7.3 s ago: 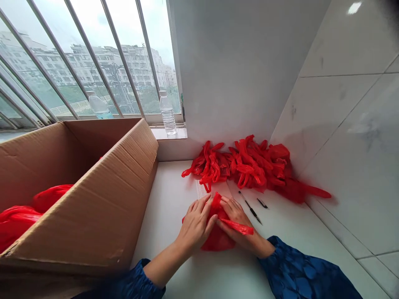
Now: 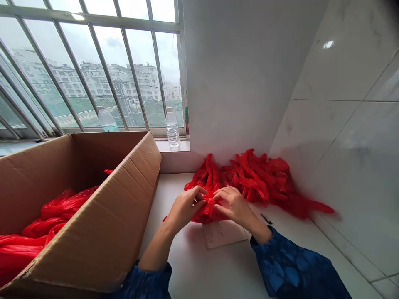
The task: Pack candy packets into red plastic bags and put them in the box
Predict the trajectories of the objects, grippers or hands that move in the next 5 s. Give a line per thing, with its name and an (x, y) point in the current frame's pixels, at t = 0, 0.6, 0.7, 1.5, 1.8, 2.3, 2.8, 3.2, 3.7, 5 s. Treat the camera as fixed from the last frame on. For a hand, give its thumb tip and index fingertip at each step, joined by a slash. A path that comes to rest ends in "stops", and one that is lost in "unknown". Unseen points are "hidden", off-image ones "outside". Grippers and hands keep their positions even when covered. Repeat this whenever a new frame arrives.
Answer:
red plastic bag: (207, 211) (206, 209) (206, 212) (215, 207) (215, 206) (219, 207) (224, 202) (223, 215) (226, 216) (229, 221)
left hand: (204, 202)/(206, 197) (189, 194)/(193, 191) (196, 201)/(199, 196) (200, 199)/(203, 192) (192, 184)/(194, 187) (183, 178)/(188, 172) (177, 181)/(176, 167) (205, 199)/(200, 193) (196, 225)/(198, 192) (200, 235)/(199, 195)
right hand: (215, 206)/(215, 203) (234, 200)/(234, 204) (232, 206)/(231, 207) (228, 196)/(231, 193) (239, 183)/(241, 186) (265, 175)/(260, 182) (271, 169)/(265, 171) (245, 200)/(251, 187) (259, 203)/(263, 200) (227, 219)/(220, 218)

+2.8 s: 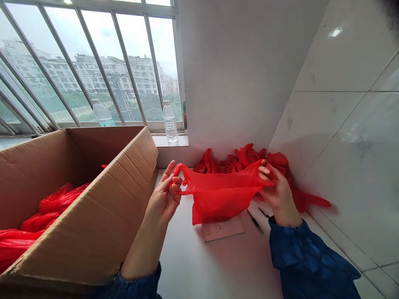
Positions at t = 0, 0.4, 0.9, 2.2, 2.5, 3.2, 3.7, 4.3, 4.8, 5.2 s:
red plastic bag: (219, 197) (219, 209) (222, 211) (225, 215) (225, 215) (224, 213) (218, 215) (216, 219) stops
left hand: (172, 176)/(172, 163) (202, 194)/(196, 188) (192, 219)/(195, 187) (196, 229)/(195, 190) (197, 230)/(197, 191) (202, 219)/(195, 189) (211, 211)/(207, 201) (212, 198)/(210, 209) (209, 192)/(203, 209) (211, 194)/(204, 205)
right hand: (268, 163)/(262, 166) (241, 194)/(248, 182) (255, 198)/(259, 195) (224, 213)/(217, 212) (225, 209)/(216, 196) (222, 207)/(217, 200) (222, 189)/(217, 193) (222, 185)/(220, 198) stops

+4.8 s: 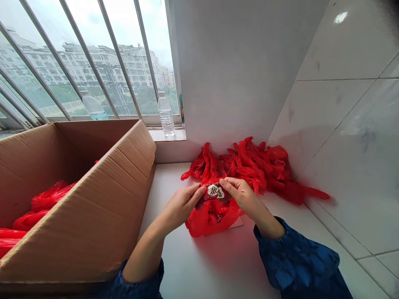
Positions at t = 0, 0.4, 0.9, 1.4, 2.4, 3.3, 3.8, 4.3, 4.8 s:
red plastic bag: (214, 215) (214, 215) (214, 215) (214, 215) (225, 210) (221, 210) (219, 213) stops
red candy packet with white label: (213, 192) (212, 184) (213, 181) (212, 187) hidden hidden hidden hidden hidden
red and black candy packet: hidden hidden hidden hidden hidden hidden (213, 207) (215, 202) (213, 196)
left hand: (207, 187)/(201, 205) (208, 189)/(202, 200) (206, 187)/(199, 200) (208, 193)/(200, 206) (210, 218)/(206, 220) (203, 214)/(201, 212) (209, 200)/(201, 212) (206, 193)/(196, 208) (203, 190)/(196, 204)
right hand: (220, 181)/(218, 193) (221, 181)/(219, 191) (224, 184)/(229, 194) (218, 188)/(218, 187) (230, 210)/(225, 208) (219, 211)/(217, 205) (218, 212)/(217, 203) (221, 191)/(226, 197) (217, 189)/(215, 190)

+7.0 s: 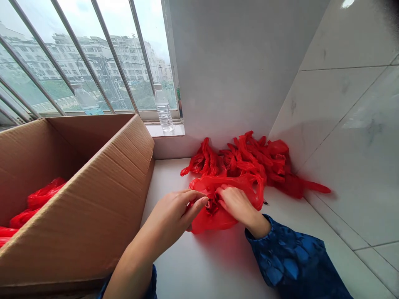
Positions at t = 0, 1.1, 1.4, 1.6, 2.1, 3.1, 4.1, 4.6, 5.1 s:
red and gold candy packet: hidden (207, 192) (211, 193) (211, 194) (210, 193) (214, 188) hidden hidden hidden
left hand: (208, 200)/(207, 210) (200, 194)/(198, 196) (198, 191)/(196, 192) (200, 191)/(197, 196) (201, 186)/(199, 194) (202, 186)/(200, 194) (203, 196)/(201, 185) (203, 196)/(203, 189) (204, 196)/(203, 190)
right hand: (223, 199)/(219, 196) (217, 192)/(216, 194) (220, 186)/(218, 190) (219, 187)/(217, 190) (214, 196)/(217, 196) (220, 184)/(219, 191) (226, 196)/(217, 199) (227, 206)/(222, 199) (229, 194)/(223, 189)

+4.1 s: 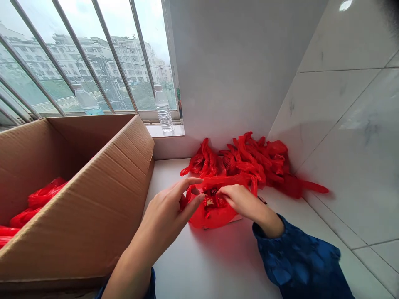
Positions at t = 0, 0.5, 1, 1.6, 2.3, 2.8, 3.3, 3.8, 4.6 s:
red plastic bag: (217, 204) (219, 206) (219, 204) (220, 204) (218, 203) (217, 200) (212, 205) (216, 204) (208, 210)
left hand: (203, 196)/(201, 185) (203, 196)/(202, 189) (204, 196)/(202, 190) (205, 200)/(204, 193) (199, 200)/(198, 186) (187, 186)/(187, 172) (205, 182)/(209, 163) (220, 188)/(213, 167) (206, 177)/(213, 177)
right hand: (225, 196)/(217, 199) (226, 206)/(221, 199) (228, 194)/(223, 189) (221, 214)/(222, 207) (240, 176)/(238, 173) (253, 178)/(257, 182) (204, 198)/(207, 172) (221, 175)/(215, 174) (221, 184)/(215, 184)

